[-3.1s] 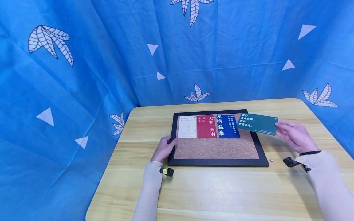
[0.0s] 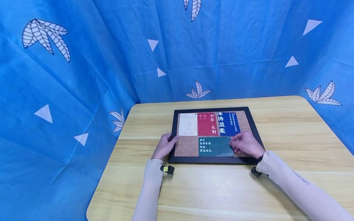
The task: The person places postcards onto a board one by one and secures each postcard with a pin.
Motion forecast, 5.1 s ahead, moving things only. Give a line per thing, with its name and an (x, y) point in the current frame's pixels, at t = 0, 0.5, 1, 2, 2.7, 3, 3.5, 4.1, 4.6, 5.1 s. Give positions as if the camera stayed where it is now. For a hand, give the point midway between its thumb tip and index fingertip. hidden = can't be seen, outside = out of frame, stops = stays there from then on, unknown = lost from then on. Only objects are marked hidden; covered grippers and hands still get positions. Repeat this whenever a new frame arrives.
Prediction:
left hand: (176, 136) (174, 132) (196, 145) stops
right hand: (228, 143) (228, 144) (228, 143) (228, 147) (227, 146) (227, 147) (236, 140) (266, 145) (270, 157) (272, 160)

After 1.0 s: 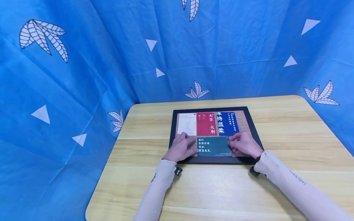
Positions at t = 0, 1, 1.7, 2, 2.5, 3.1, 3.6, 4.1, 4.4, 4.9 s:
right hand: (227, 143) (227, 147) (226, 146) (226, 147) (234, 140) (265, 145) (269, 157) (270, 160) stops

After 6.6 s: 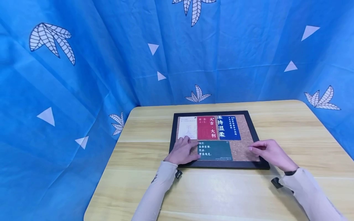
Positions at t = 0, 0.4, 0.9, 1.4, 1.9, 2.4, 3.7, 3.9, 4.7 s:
small metal pin: (248, 147) (244, 146) (237, 140) (232, 139) (228, 139) (226, 140) hidden hidden hidden
right hand: (247, 149) (242, 147) (237, 143) (232, 140) (228, 141) (226, 142) stops

